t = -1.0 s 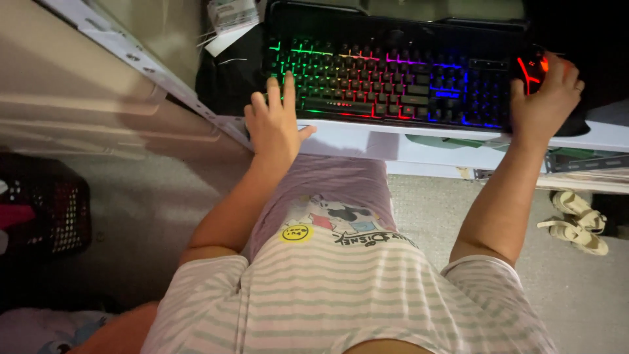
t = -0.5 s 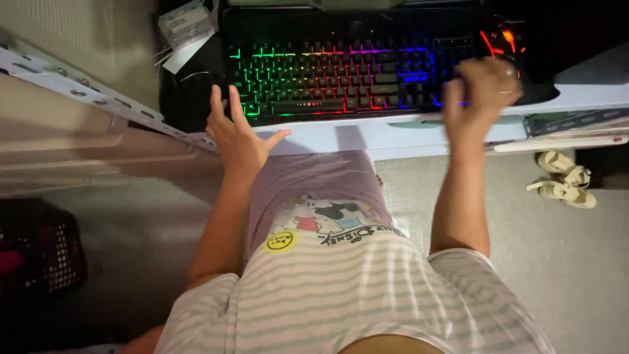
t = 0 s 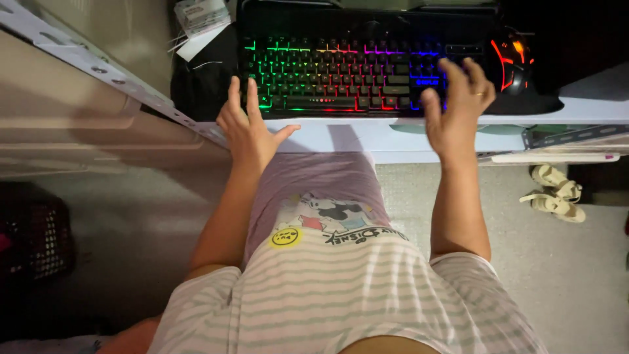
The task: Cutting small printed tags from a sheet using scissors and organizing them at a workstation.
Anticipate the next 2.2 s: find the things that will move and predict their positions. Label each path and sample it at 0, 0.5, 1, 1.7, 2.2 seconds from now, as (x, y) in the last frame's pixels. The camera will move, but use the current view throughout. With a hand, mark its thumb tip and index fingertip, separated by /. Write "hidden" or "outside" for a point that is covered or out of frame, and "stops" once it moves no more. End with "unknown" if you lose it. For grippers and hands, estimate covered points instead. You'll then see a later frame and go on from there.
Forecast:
left hand: (301, 122)/(250, 82) (300, 122)/(252, 81) (276, 118)/(251, 96) (297, 124)/(260, 77) (301, 127)/(259, 72)
right hand: (426, 89)/(440, 64) (468, 68)/(480, 53) (492, 65)/(513, 36) (486, 67)/(509, 38) (488, 69)/(511, 39)

